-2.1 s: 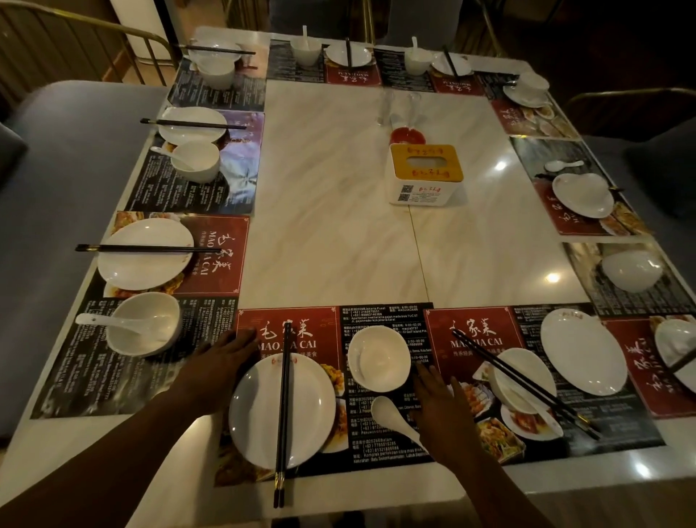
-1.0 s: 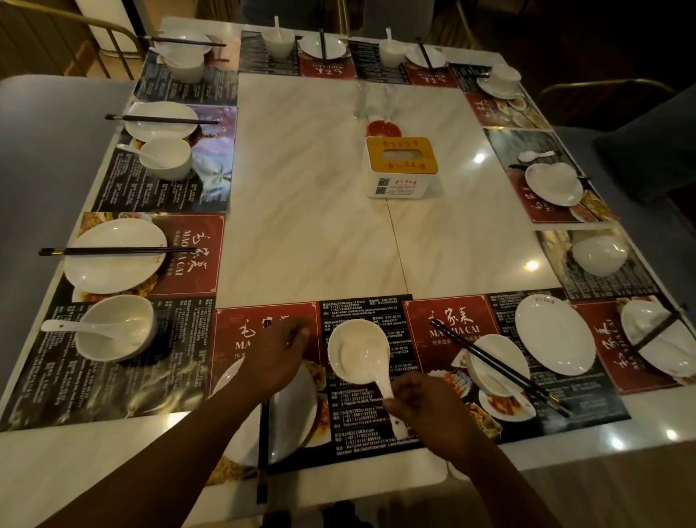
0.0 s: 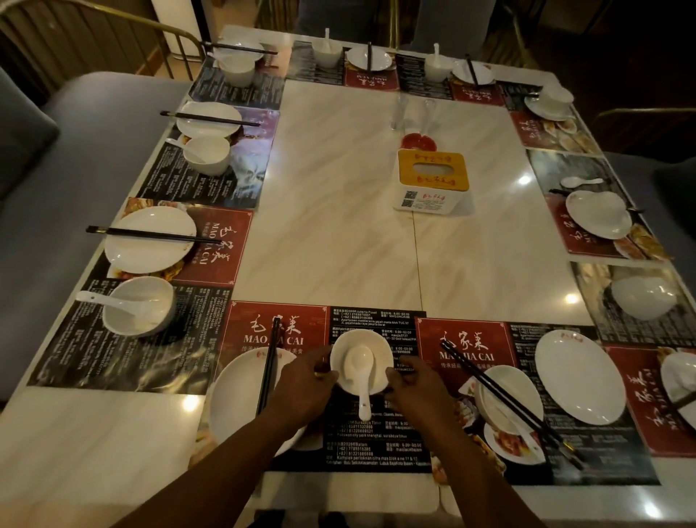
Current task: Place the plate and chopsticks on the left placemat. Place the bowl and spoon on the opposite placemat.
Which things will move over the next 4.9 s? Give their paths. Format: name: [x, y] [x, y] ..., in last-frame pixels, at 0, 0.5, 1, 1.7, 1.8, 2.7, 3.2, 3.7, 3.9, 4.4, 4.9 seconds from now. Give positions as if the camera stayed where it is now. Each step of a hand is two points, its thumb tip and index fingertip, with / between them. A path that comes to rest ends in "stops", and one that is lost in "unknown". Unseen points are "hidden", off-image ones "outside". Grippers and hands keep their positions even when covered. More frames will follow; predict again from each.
white ceramic soup spoon: [362, 376] [362, 376] [368, 395] [366, 386] [365, 385] stops
small white bowl: [361, 361] [368, 375] [366, 380] [364, 372] [363, 372] [356, 370] stops
pair of black chopsticks with gold bands: [511, 404] [511, 404] [511, 404] [511, 404] [511, 404] [511, 404] [511, 404] [511, 404] [509, 390] [517, 340] [520, 328]
small white bowl: [509, 400] [509, 400] [509, 400] [509, 400] [509, 400] [509, 400] [509, 400] [510, 399] [508, 391] [512, 338] [516, 325]
left hand: [336, 373]/[342, 346] [343, 390]/[344, 360] [346, 397]/[342, 367] [346, 387]/[342, 357] [347, 387]/[341, 355] [443, 375]/[452, 367] [484, 375]/[483, 372] [488, 403]/[494, 387] [490, 394]/[500, 381] [495, 336]/[495, 325] [488, 313]/[480, 306]
right hand: [388, 373]/[394, 362] [390, 389]/[390, 373] [370, 416]/[385, 385] [367, 417]/[380, 378] [368, 415]/[381, 379] [559, 446]/[554, 439] [609, 405]/[609, 401] [528, 393]/[518, 376] [527, 386]/[514, 369] [535, 337]/[525, 330] [539, 340]/[548, 329]

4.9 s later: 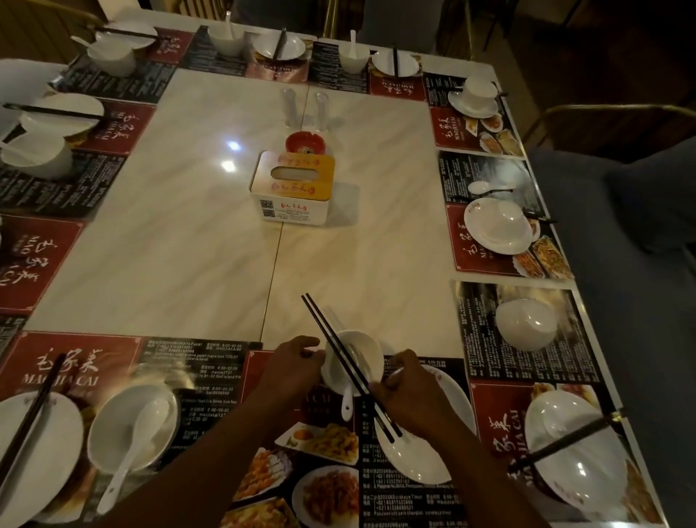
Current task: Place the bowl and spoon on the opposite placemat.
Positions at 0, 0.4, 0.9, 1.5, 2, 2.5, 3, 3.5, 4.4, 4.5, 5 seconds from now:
pair of black chopsticks with gold bands: [351, 367] [346, 358] [287, 325] [285, 336] [276, 353] [276, 353] [276, 353] [276, 353] [276, 353] [276, 353] [284, 342]
white plate with red lettering: [428, 425] [428, 425] [428, 425] [423, 421] [423, 428] [331, 495] [295, 486] stops
left hand: [321, 348]/[320, 338] [330, 319]/[329, 330] [293, 328]/[288, 322] [293, 344]/[285, 322] [307, 429]/[310, 422] [278, 479]/[287, 460] [244, 476]/[243, 467] [247, 463]/[251, 455] [245, 446]/[245, 435] [240, 418]/[244, 416] [273, 355]/[268, 349]
right hand: [368, 383]/[385, 368] [367, 415]/[380, 400] [362, 376]/[371, 374] [451, 427]/[469, 406] [465, 449]/[469, 435] [383, 498]/[384, 481] [347, 474]/[349, 455] [351, 474]/[351, 453] [354, 463]/[354, 455] [364, 458]/[361, 453] [385, 460]/[382, 451]

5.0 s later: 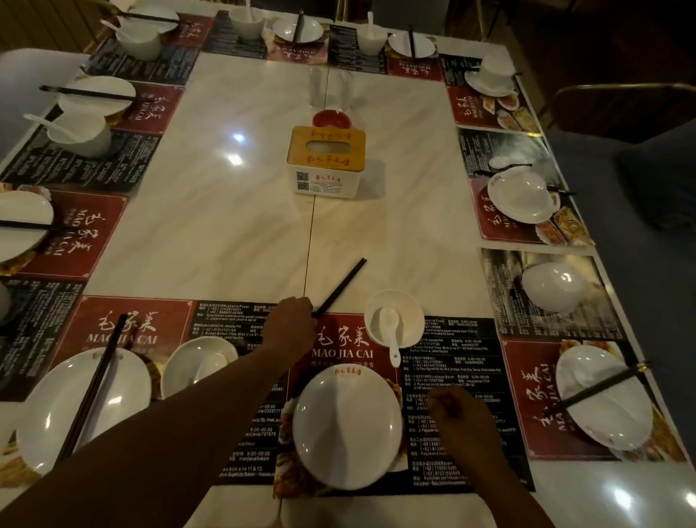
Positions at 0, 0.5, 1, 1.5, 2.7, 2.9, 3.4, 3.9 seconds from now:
pair of black chopsticks with gold bands: [325, 304] [329, 308] [317, 360] [344, 438] [349, 432] [350, 430] stops
left hand: [315, 316]/[310, 312] [317, 323]/[313, 315] [319, 373]/[318, 368] [339, 448]/[338, 441] [302, 412]/[300, 393] stops
right hand: [430, 405]/[427, 396] [440, 381]/[438, 372] [376, 399]/[373, 391] [352, 420]/[351, 419] [339, 424]/[354, 411] [341, 425]/[355, 413] [343, 422]/[357, 410] [372, 412]/[386, 402]

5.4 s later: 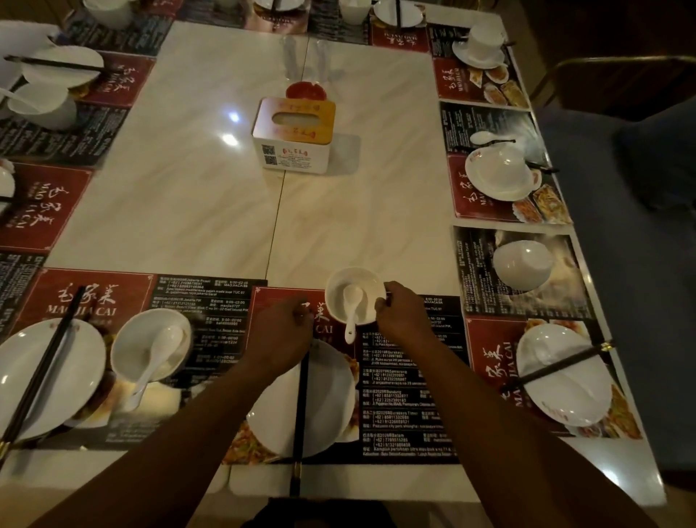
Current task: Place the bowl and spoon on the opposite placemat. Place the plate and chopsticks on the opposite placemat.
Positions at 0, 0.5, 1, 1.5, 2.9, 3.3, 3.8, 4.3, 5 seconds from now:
small white bowl: [356, 295] [404, 354] [404, 371] [404, 369] [402, 366] [404, 368] [406, 371] [405, 370] [401, 367]
left hand: [311, 312]/[313, 300] [362, 360]/[381, 342] [379, 388]/[387, 364] [378, 391]/[385, 368] [371, 406]/[384, 375] [383, 409]/[392, 374] [394, 410]/[402, 380] [388, 413]/[401, 381] [444, 382]/[460, 358]
right hand: [380, 301]/[378, 292] [429, 356]/[423, 340] [424, 373]/[418, 354] [429, 367]/[429, 355] [435, 380]/[431, 363] [434, 385]/[426, 368] [415, 407]/[420, 370] [412, 407]/[420, 370] [519, 460]/[518, 450]

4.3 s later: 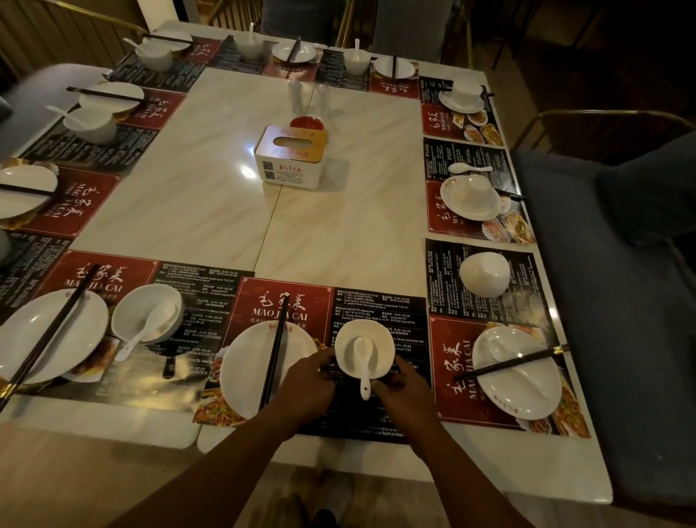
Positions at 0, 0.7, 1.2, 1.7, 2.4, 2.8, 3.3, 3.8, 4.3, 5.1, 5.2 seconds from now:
pair of black chopsticks with gold bands: [511, 363] [511, 363] [506, 365] [499, 363] [505, 270] [503, 257] [514, 255] [526, 253] stops
white ceramic soup spoon: [511, 366] [511, 366] [511, 366] [511, 366] [511, 366] [511, 366] [511, 366] [503, 360] [473, 316] [451, 308] [451, 308]
left hand: [342, 379]/[355, 351] [391, 352]/[406, 331] [471, 352]/[476, 344] [484, 384]/[493, 377] [458, 350]/[455, 341] [472, 318]/[469, 307] [488, 366]/[485, 358] [496, 404]/[489, 403] [489, 401]/[480, 400] [536, 408]/[525, 420] [550, 394]/[532, 414]
right hand: [368, 382]/[378, 350] [461, 435]/[462, 426] [549, 355]/[542, 351] [527, 360]/[519, 352] [521, 281]/[518, 271] [497, 256]/[493, 250] [495, 241]/[492, 239] [513, 375]/[498, 370] [484, 316]/[482, 316] [483, 341]/[474, 340] [486, 348]/[469, 352]

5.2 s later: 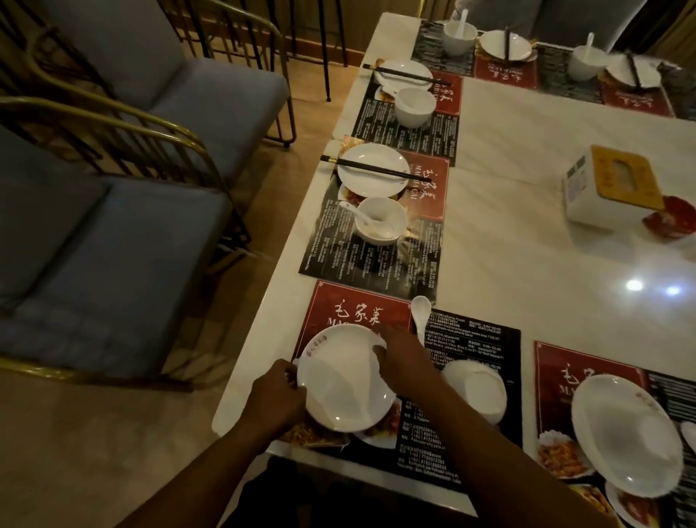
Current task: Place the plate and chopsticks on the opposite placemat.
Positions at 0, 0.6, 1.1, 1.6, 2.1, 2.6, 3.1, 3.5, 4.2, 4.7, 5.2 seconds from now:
pair of black chopsticks with gold bands: [503, 421] [503, 421] [503, 421] [503, 421] [503, 421] [509, 424] [521, 429] [462, 400] [346, 399] [342, 392] [340, 388]
left hand: [316, 386]/[303, 369] [304, 371]/[311, 348] [303, 370]/[313, 343] [303, 364]/[313, 341] [312, 355]/[321, 338] [398, 380]/[409, 368] [425, 399]/[430, 376] [392, 376]/[396, 363] [346, 365]/[345, 354] [347, 357]/[346, 348] [317, 359]/[321, 341]
right hand: [374, 345]/[372, 328] [387, 398]/[390, 378] [387, 395]/[393, 380] [387, 396]/[392, 378] [400, 405]/[403, 401] [504, 432]/[510, 433] [506, 437]/[511, 444] [444, 394]/[450, 397] [353, 411]/[363, 404] [342, 402]/[356, 393] [327, 397]/[351, 390]

